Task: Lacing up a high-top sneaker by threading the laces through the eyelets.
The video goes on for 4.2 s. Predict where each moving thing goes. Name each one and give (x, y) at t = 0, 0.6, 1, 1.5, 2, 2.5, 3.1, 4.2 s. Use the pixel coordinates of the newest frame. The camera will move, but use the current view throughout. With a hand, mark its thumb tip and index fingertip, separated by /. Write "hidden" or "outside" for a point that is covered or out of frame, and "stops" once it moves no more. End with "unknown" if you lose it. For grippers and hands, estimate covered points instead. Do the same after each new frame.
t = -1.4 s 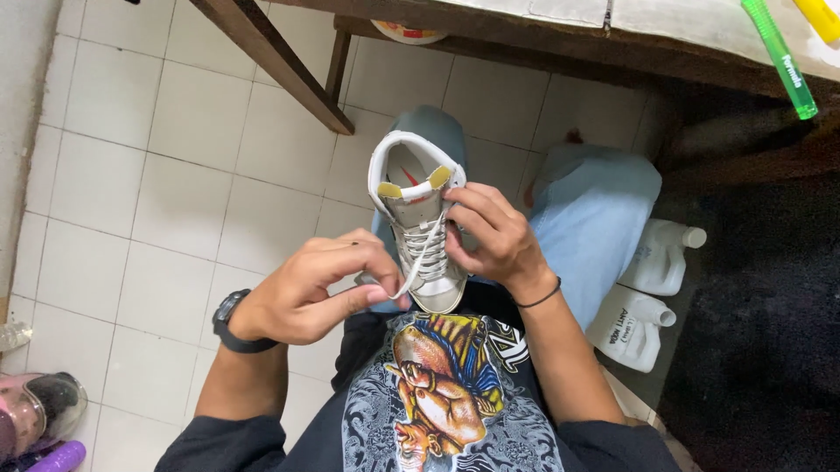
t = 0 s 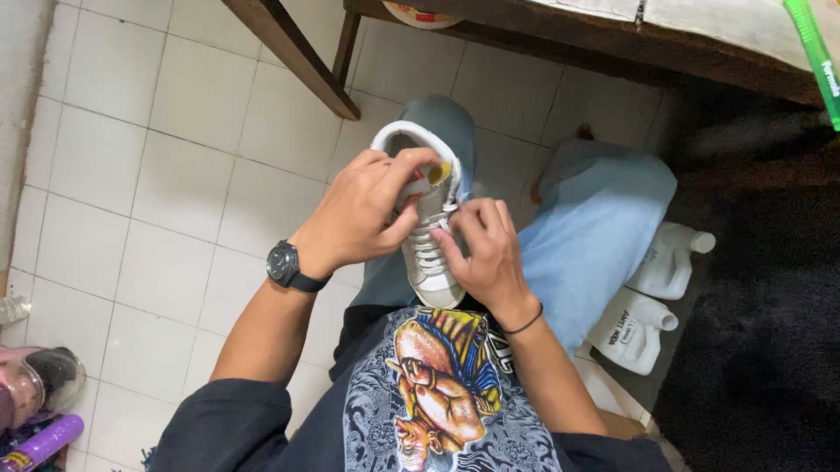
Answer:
white shoelace: (430, 243) (478, 251) (525, 246) (515, 265) (539, 261) (443, 237) (439, 236) (422, 248)
left hand: (412, 202)/(439, 158) (450, 234)/(447, 241) (471, 258)/(493, 227) (485, 246)/(479, 260) (467, 239)/(466, 234) (419, 222)/(448, 160) (420, 219)/(443, 171) (417, 192)/(439, 163)
right hand: (432, 231)/(453, 231) (566, 277)/(551, 292) (673, 314)/(654, 318) (552, 273)/(556, 297) (827, 290)/(789, 325) (457, 231)/(452, 214) (451, 219)/(445, 218) (420, 223)/(430, 223)

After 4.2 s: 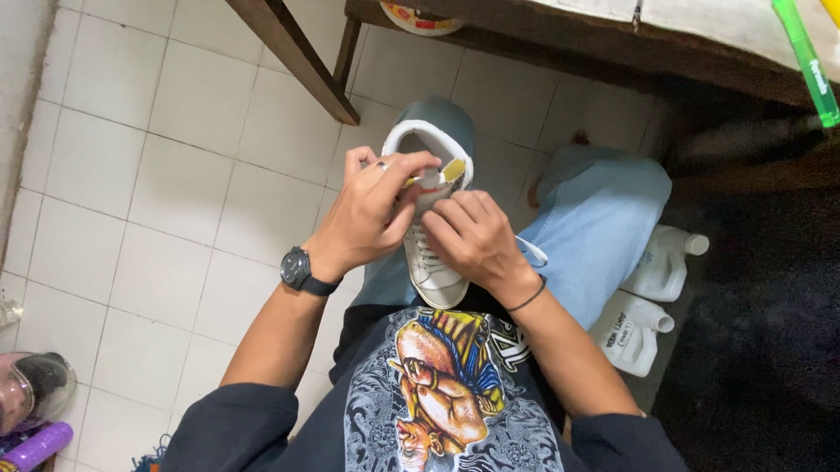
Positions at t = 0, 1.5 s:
white shoelace: (424, 245) (411, 229)
left hand: (418, 189)/(441, 160) (342, 246)/(356, 216)
right hand: (422, 220)/(432, 220) (459, 219)/(467, 200)

